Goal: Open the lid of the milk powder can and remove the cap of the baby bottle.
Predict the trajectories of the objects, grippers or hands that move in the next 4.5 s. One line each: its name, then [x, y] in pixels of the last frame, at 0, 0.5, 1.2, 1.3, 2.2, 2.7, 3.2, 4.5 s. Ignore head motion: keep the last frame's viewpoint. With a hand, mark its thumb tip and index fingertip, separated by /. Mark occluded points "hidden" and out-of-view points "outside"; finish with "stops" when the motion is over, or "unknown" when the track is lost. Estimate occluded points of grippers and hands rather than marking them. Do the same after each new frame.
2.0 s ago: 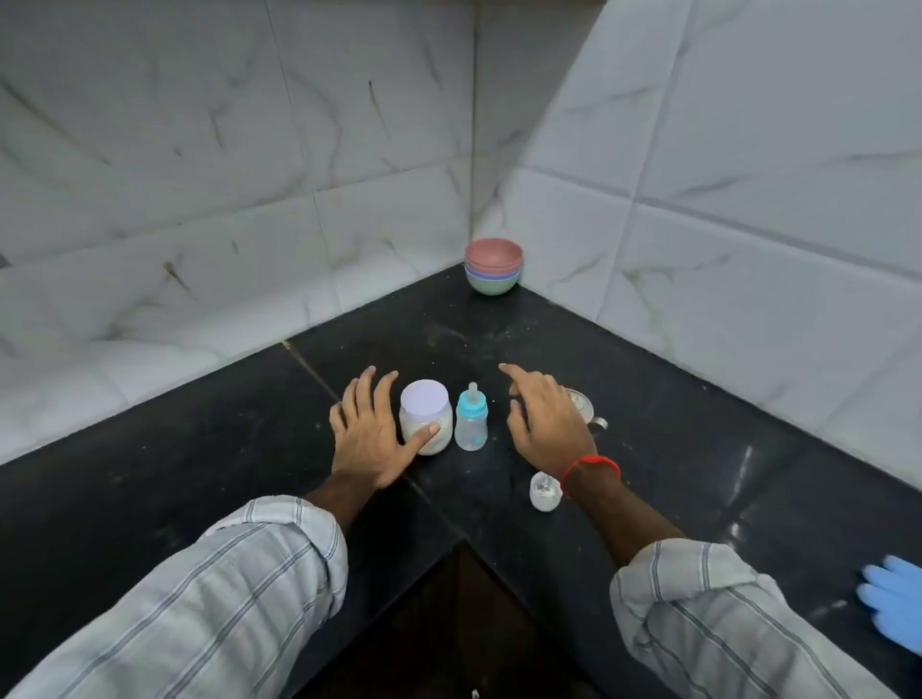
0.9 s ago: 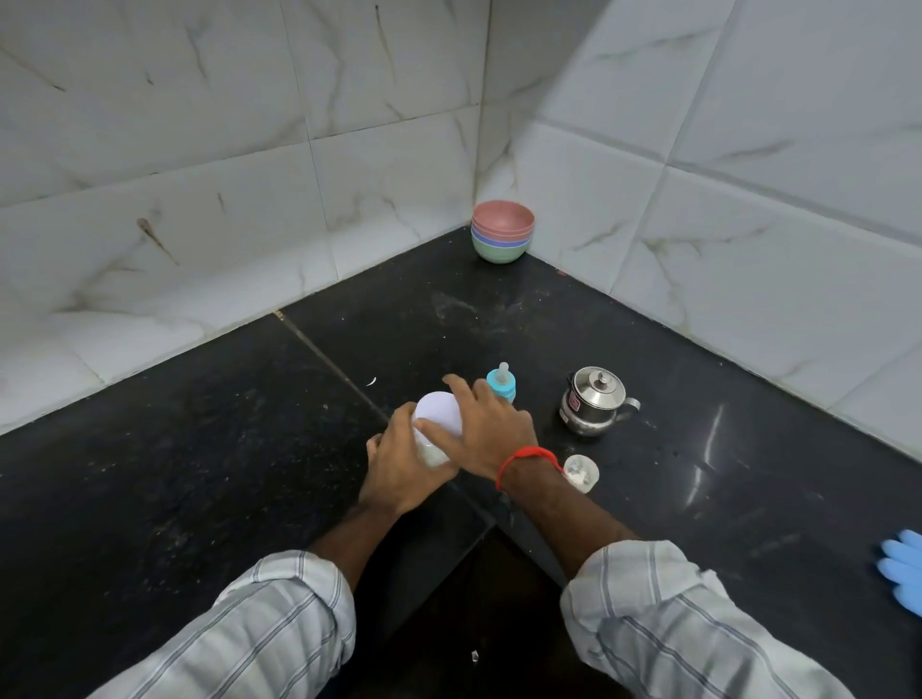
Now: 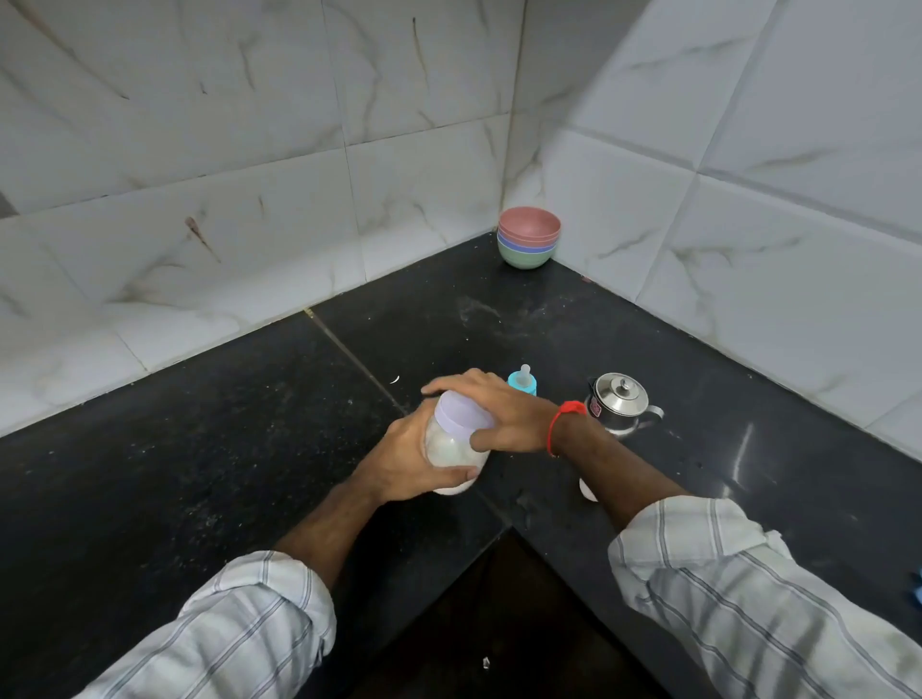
clear jar of milk powder: [454, 454] [453, 442] [418, 428] [410, 426] [408, 434] stops
lilac jar lid: [464, 414] [465, 408] [491, 411] [483, 444] [486, 478] stops
clear baby bottle: [514, 414] [514, 414] [514, 414] [514, 414] [513, 412] [512, 424] [505, 433] [432, 487]
blue bottle cap with nipple: [523, 380] [523, 380] [523, 380] [523, 380] [523, 381] [526, 396] [524, 414] [506, 430]
left hand: [476, 471]/[460, 401] [475, 475]/[451, 397] [444, 460]/[406, 397] [437, 456]/[393, 398] [506, 456]/[503, 425] [536, 432]/[513, 408] [528, 447]/[515, 413] [462, 508]/[435, 461]
right hand: [464, 439]/[429, 396] [441, 426]/[456, 392] [474, 439]/[491, 401] [470, 467]/[485, 433] [502, 397]/[527, 372] [497, 397]/[527, 393] [507, 404]/[499, 367] [503, 447]/[502, 411]

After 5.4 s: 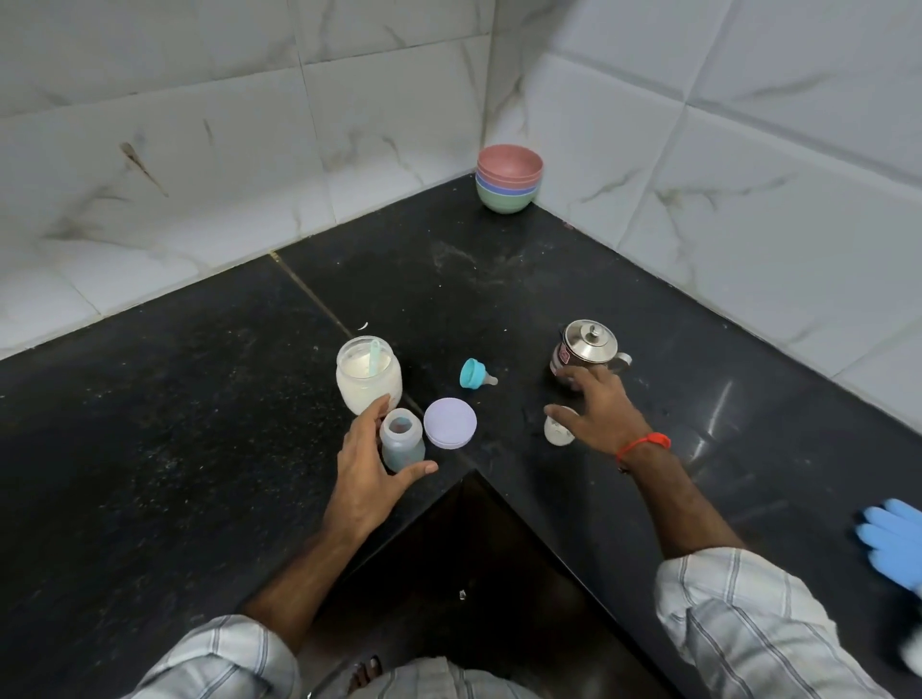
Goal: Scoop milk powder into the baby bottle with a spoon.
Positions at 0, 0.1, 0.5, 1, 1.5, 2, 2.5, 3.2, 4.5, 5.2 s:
pale green measuring spoon: [375, 356] [375, 356] [375, 356] [375, 354] [378, 353] [382, 351] [381, 352] [381, 355] [549, 323] [594, 405]
small clear plastic cup: [559, 429] [559, 429] [559, 429] [559, 429] [559, 429] [559, 429] [559, 429] [559, 429] [559, 429] [575, 416]
left hand: [434, 467]/[385, 397] [432, 471]/[375, 399] [337, 412]/[324, 383] [386, 397]/[347, 339] [391, 392]/[356, 339] [391, 396]/[359, 341] [390, 399]/[356, 346] [392, 397]/[355, 342] [513, 437]/[498, 394] [578, 435]/[562, 399]
right hand: [546, 412]/[556, 380] [538, 394]/[538, 371] [389, 340]/[381, 336] [377, 355]/[367, 346] [381, 368]/[379, 343] [387, 347]/[400, 347] [391, 349]/[405, 352] [391, 351]/[405, 354] [573, 338]/[575, 349] [616, 418]/[623, 431]

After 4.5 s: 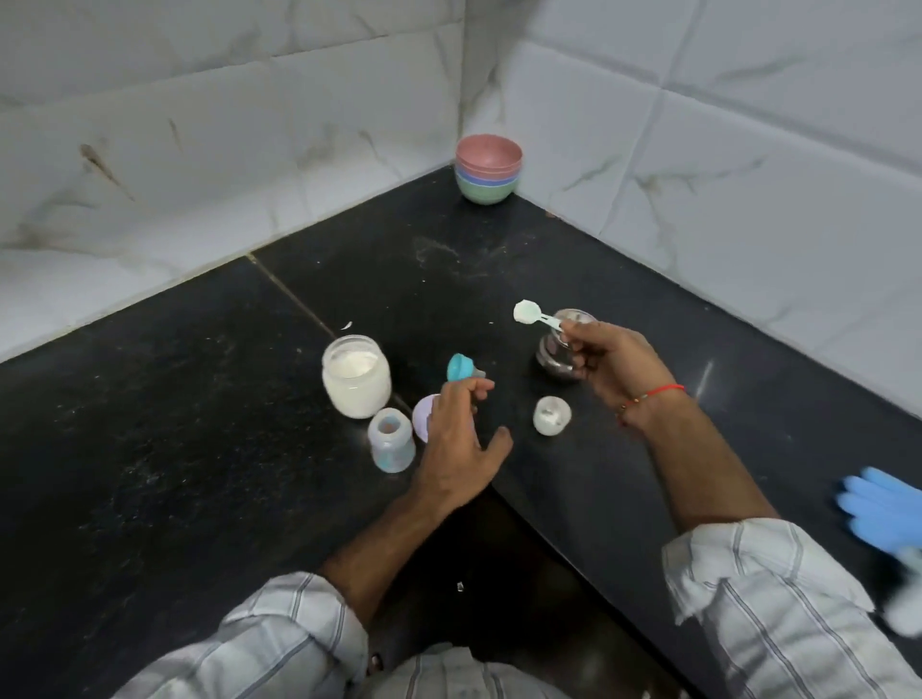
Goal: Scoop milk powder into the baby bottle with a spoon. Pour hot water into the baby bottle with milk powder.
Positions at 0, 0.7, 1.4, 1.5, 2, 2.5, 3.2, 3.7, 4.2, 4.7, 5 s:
pale green measuring spoon: [536, 314] [584, 394] [541, 390] [540, 383] [526, 397] [514, 397] [361, 344] [359, 360] stops
small clear plastic cup: [552, 415] [553, 409] [524, 391] [522, 391] [513, 397] [503, 399] [492, 439] [477, 429] [391, 440] [400, 444] [448, 412]
left hand: [505, 431]/[488, 389] [570, 425]/[551, 389] [542, 408]/[503, 347] [539, 407]/[499, 347] [528, 411]/[489, 349] [519, 417]/[482, 358] [515, 452]/[464, 389] [498, 447]/[456, 384] [416, 452]/[377, 403] [417, 464]/[358, 395] [423, 465]/[348, 409]
right hand: [561, 328]/[563, 339] [606, 407]/[614, 419] [568, 398]/[565, 387] [568, 399]/[564, 387] [556, 409]/[550, 395] [552, 405]/[540, 401] [379, 332]/[394, 340] [449, 297]/[455, 320] [465, 433]/[450, 384] [396, 465]/[389, 415] [435, 432]/[441, 387]

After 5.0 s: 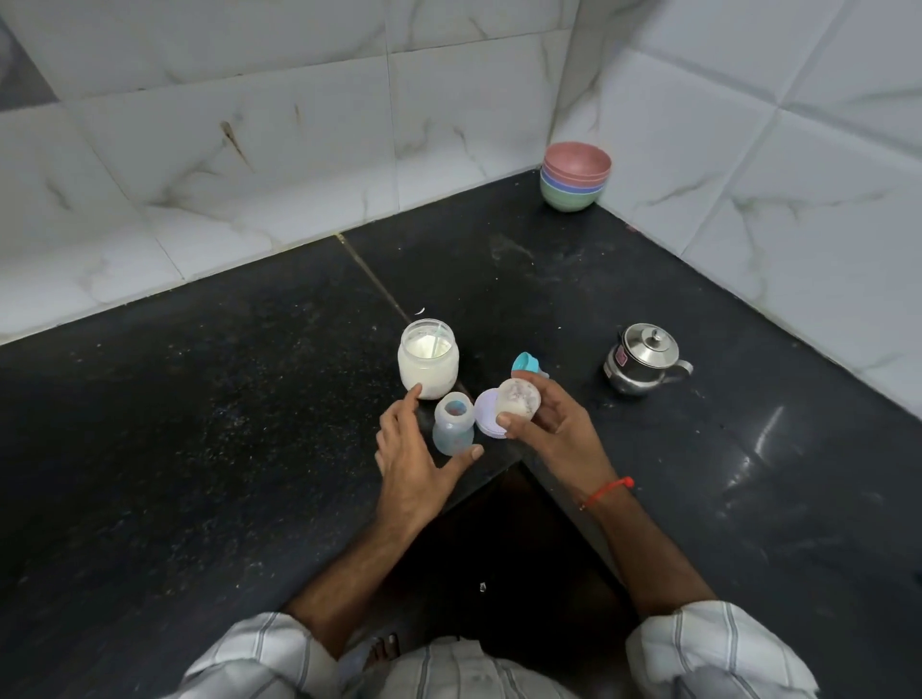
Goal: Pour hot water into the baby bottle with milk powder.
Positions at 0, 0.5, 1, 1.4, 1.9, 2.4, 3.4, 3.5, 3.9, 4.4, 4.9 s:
clear baby bottle: [454, 425] [488, 420] [529, 411] [551, 414] [557, 410] [562, 408] [565, 407] [565, 408] [561, 407] [556, 409] [526, 414]
small clear plastic cup: [517, 402] [531, 391] [564, 371] [583, 375] [591, 369] [596, 369] [609, 362] [598, 369] [604, 367] [599, 367] [595, 388]
left hand: [483, 451]/[419, 386] [512, 441]/[492, 396] [556, 430]/[527, 376] [573, 434]/[548, 387] [583, 429]/[552, 377] [591, 426]/[560, 377] [588, 430]/[561, 380] [589, 429]/[561, 380] [586, 429]/[561, 379] [579, 429]/[553, 379] [547, 438]/[525, 384]
right hand: [500, 421]/[511, 379] [520, 415]/[529, 366] [567, 385]/[546, 353] [576, 401]/[563, 356] [596, 392]/[576, 364] [607, 388]/[583, 365] [619, 389]/[595, 366] [612, 392]/[588, 368] [601, 395]/[610, 348] [603, 394]/[590, 362] [601, 384]/[596, 373]

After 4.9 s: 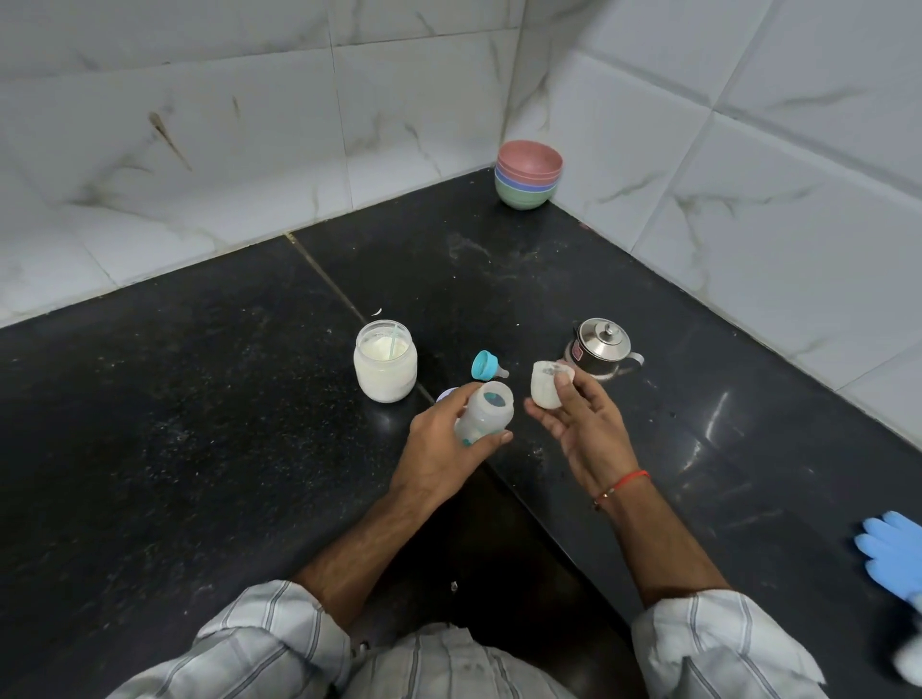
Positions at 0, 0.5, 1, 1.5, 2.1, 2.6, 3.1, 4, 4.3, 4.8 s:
clear baby bottle: [486, 412] [440, 420] [456, 415] [479, 406] [523, 409] [561, 423] [565, 441] [559, 438] stops
small clear plastic cup: [550, 383] [512, 394] [520, 398] stops
small steel kettle with lid: [598, 350] [598, 350] [598, 350] [614, 347] [699, 356] [804, 436] [785, 477] [737, 436] [729, 429] [724, 424]
left hand: [506, 436]/[484, 382] [461, 441]/[438, 387] [477, 436]/[456, 383] [501, 426]/[477, 374] [549, 430]/[523, 377] [586, 451]/[565, 397] [594, 468]/[571, 403] [585, 464]/[564, 401] [582, 463]/[560, 401] [577, 466]/[556, 407]
right hand: [557, 380]/[553, 368] [496, 409]/[518, 386] [622, 361]/[645, 357] [619, 356]/[623, 369] [692, 362]/[696, 374] [725, 380]/[731, 402] [706, 397]/[723, 412] [686, 380]/[704, 389] [683, 380]/[702, 387] [683, 377]/[694, 383]

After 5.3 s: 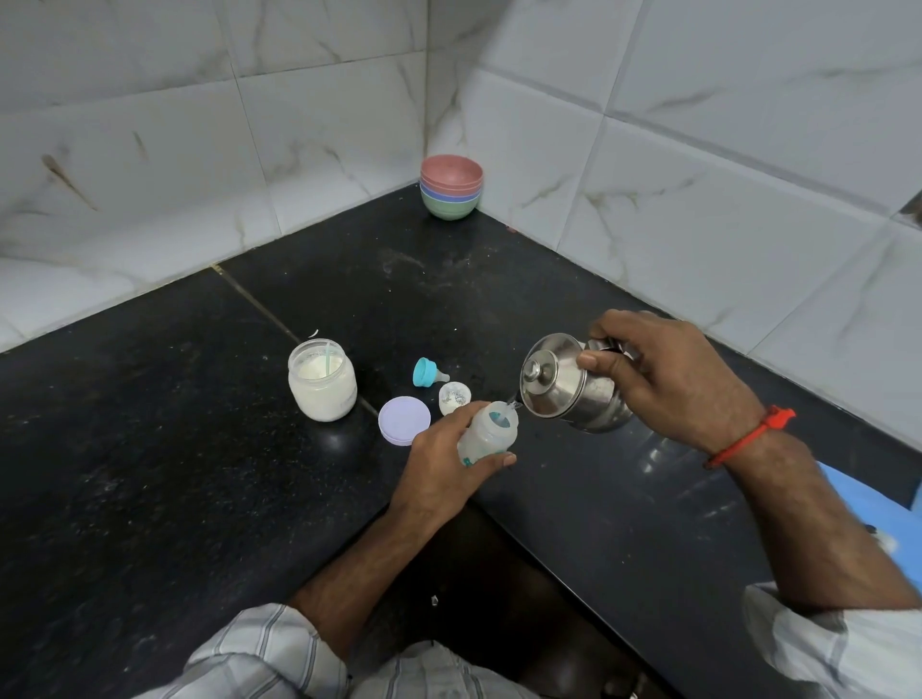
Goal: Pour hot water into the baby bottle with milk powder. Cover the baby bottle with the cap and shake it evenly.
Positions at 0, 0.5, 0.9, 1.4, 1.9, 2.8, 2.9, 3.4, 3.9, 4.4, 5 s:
clear baby bottle: [487, 434] [489, 436] [489, 436] [494, 436] [484, 422] [404, 419] [402, 419] [377, 407] [387, 400] [437, 408] [461, 423]
blue bottle cap with nipple: [426, 373] [426, 373] [426, 373] [426, 373] [426, 373] [426, 373] [426, 373] [425, 375] [427, 328] [460, 383] [481, 396]
small steel kettle with lid: [576, 382] [576, 377] [577, 369] [573, 366] [551, 387] [552, 391] [540, 390] stops
left hand: [512, 455]/[487, 402] [511, 455]/[488, 402] [512, 456]/[489, 404] [517, 457]/[497, 405] [510, 445]/[487, 395] [427, 434]/[398, 388] [425, 432]/[396, 387] [408, 422]/[372, 377] [414, 415]/[382, 374] [472, 422]/[446, 373] [496, 439]/[472, 391]
right hand: [580, 355]/[596, 358] [586, 353]/[602, 356] [588, 350]/[603, 352] [587, 356]/[603, 359] [591, 376]/[597, 389] [584, 397]/[594, 400] [594, 383]/[606, 382] [427, 389]/[423, 354] [422, 345]/[424, 300] [460, 410]/[435, 369] [462, 415]/[476, 391]

